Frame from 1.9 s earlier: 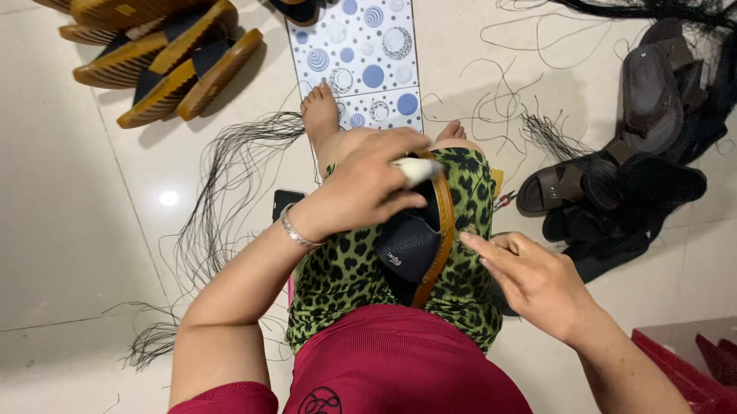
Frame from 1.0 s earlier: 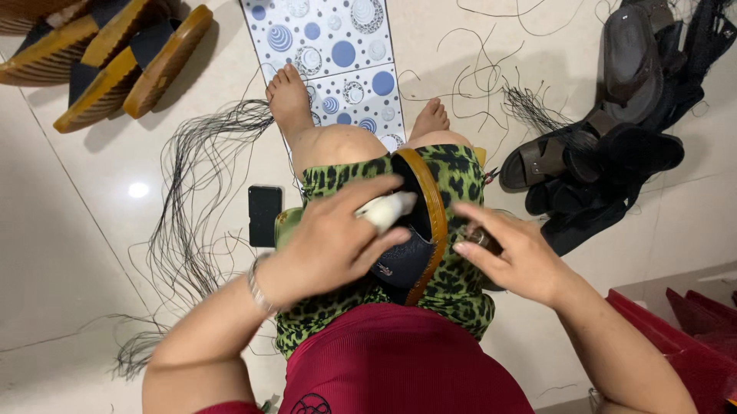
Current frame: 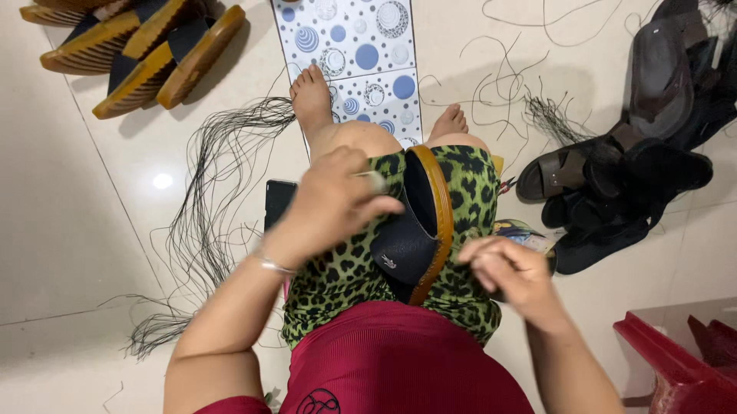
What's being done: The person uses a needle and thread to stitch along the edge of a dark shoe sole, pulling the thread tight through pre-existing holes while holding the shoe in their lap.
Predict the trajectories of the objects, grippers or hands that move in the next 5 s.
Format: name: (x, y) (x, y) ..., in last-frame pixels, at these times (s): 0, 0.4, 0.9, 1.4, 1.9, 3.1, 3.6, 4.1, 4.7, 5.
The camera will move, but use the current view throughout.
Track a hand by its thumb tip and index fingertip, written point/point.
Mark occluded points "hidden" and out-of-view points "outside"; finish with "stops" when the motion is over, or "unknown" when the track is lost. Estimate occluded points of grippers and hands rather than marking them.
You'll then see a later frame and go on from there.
black slide sandal with tan sole: (415, 230) (415, 230) (419, 238) (429, 228) (436, 229) (429, 180) (433, 221) (424, 237) (412, 233) (412, 233)
stitching awl with hooked needle: (492, 262) (493, 258) (494, 254) (462, 241) (469, 248) hidden hidden hidden hidden (537, 254)
black stitching thread: (424, 228) (405, 220) (420, 224) (437, 229) (441, 232) hidden hidden hidden (382, 190) (389, 203)
left hand: (401, 210)/(378, 192) (344, 183)/(340, 161) (448, 216)/(434, 192) (421, 229)/(408, 216) (424, 232)/(420, 221) (461, 230)/(442, 237) (450, 258)/(454, 253) (405, 284)/(418, 286) (297, 64)/(325, 75) (381, 241)/(375, 233)
right hand: (486, 254)/(473, 265) (504, 268)/(485, 239) (520, 271)/(468, 240) (468, 252)/(477, 247) (469, 259)/(483, 232) (510, 189)/(503, 207) (440, 223)/(441, 210) unknown

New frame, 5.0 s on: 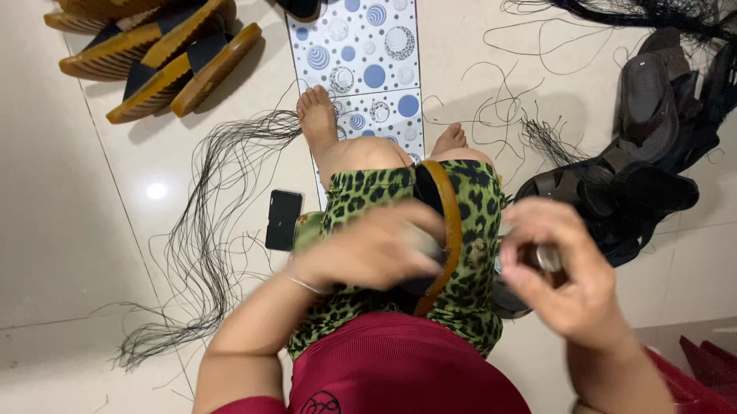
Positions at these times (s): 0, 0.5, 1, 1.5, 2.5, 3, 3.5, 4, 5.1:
stitching awl with hooked needle: (546, 258) (483, 260) (456, 240) (457, 230) hidden hidden hidden hidden (540, 270)
black stitching thread: (403, 211) (414, 231) (439, 230) hidden hidden hidden hidden hidden hidden
left hand: (393, 247)/(386, 240) (397, 184)/(393, 170) (453, 216)/(441, 199) (418, 249)/(413, 239) (429, 225)/(436, 180) (449, 231)/(410, 219) (411, 212)/(410, 196) (385, 243)/(360, 251) (473, 285)/(454, 238)
right hand: (512, 265)/(513, 231) (493, 272)/(467, 244) (471, 253)/(470, 235) (465, 240)/(483, 242) (524, 241)/(509, 219) (492, 232)/(478, 237) (476, 255)/(460, 231) (628, 182)/(620, 192) (510, 257)/(500, 253)

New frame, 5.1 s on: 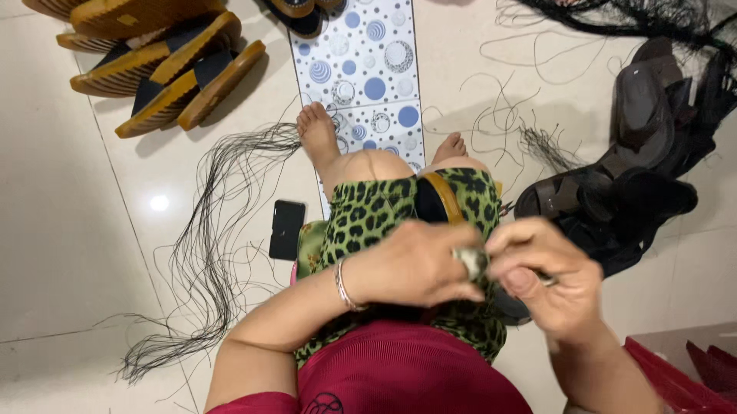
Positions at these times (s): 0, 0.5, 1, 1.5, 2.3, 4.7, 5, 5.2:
black slide sandal with tan sole: (438, 213) (438, 213) (425, 264) (432, 254) (435, 237) hidden hidden hidden
stitching awl with hooked needle: (541, 277) (493, 268) (499, 259) (456, 246) (451, 231) hidden hidden hidden
black stitching thread: hidden (408, 246) (442, 252) hidden hidden hidden hidden hidden
left hand: (476, 292)/(456, 247) (324, 182)/(307, 172) (449, 239)/(445, 214) (428, 258)/(407, 255) (443, 251)/(430, 237) unknown
right hand: (511, 264)/(501, 260) (500, 282)/(472, 252) (502, 280)/(474, 251) (468, 256)/(466, 240) (458, 244)/(459, 224) unknown

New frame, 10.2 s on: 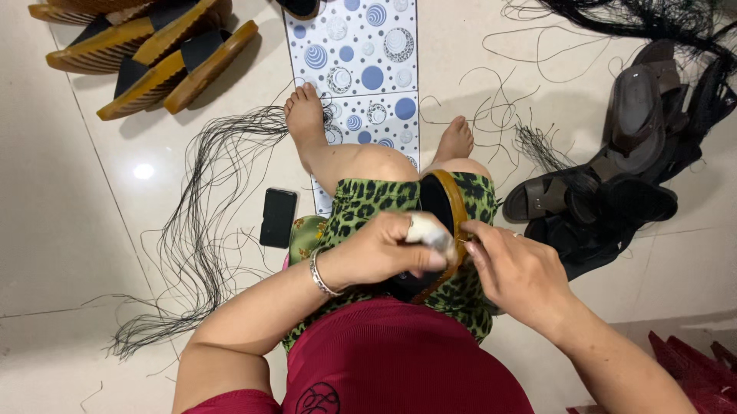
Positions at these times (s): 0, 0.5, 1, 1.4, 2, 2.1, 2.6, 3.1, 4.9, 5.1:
black slide sandal with tan sole: (435, 233) (439, 236) (430, 241) (430, 241) (430, 241) (430, 241) (430, 241) (421, 247) (438, 249) (444, 247)
stitching awl with hooked needle: (463, 240) (537, 255) (483, 274) hidden hidden hidden hidden (493, 247) hidden hidden
black stitching thread: hidden hidden hidden hidden (429, 226) (430, 230) (421, 238) (437, 238) hidden hidden
left hand: (447, 262)/(451, 259) (448, 257)/(432, 234) (439, 246)/(441, 215) (386, 271)/(380, 281) (331, 95)/(362, 109) (380, 137)/(400, 147) (241, 170)/(219, 173) (449, 224)/(448, 205) (443, 228)/(432, 220) (452, 229)/(442, 221)
right hand: (471, 245)/(467, 226) (523, 268)/(508, 240) (459, 272)/(446, 258) (700, 197)/(720, 181) (516, 209)/(500, 244) (531, 209)/(513, 240) (509, 270)/(483, 239) (503, 272)/(469, 238) (542, 234)/(519, 194) (492, 221)/(487, 236)

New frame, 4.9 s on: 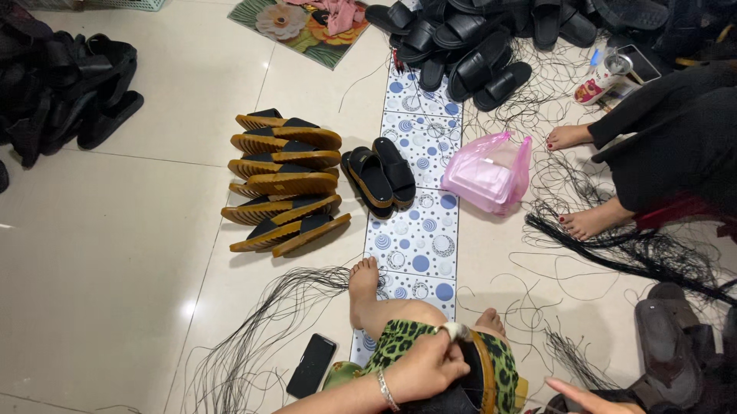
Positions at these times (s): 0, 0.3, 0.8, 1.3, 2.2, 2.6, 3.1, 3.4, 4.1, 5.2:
black slide sandal with tan sole: (466, 380) (472, 386) (465, 386) (456, 381) (456, 381) (452, 386) (451, 384) (467, 391) (466, 381) (458, 383)
stitching awl with hooked needle: hidden hidden hidden hidden hidden (526, 407) (480, 381) (485, 385) (572, 410) hidden
left hand: (472, 372)/(463, 364) (480, 377)/(471, 370) (474, 364)/(474, 342) (437, 363)/(448, 369) (337, 305)/(348, 309) (471, 371)/(485, 343) (472, 360)/(468, 327) (470, 396)/(455, 387) (464, 364)/(447, 364) (441, 370)/(451, 370)
right hand: outside/(548, 381) (520, 391)/(517, 410) (479, 396)/(471, 381) (624, 388)/(631, 374) (528, 396)/(517, 357) outside/(496, 394) (491, 395)/(497, 387) (493, 401)/(505, 393) outside/(550, 378) (615, 371)/(616, 350)

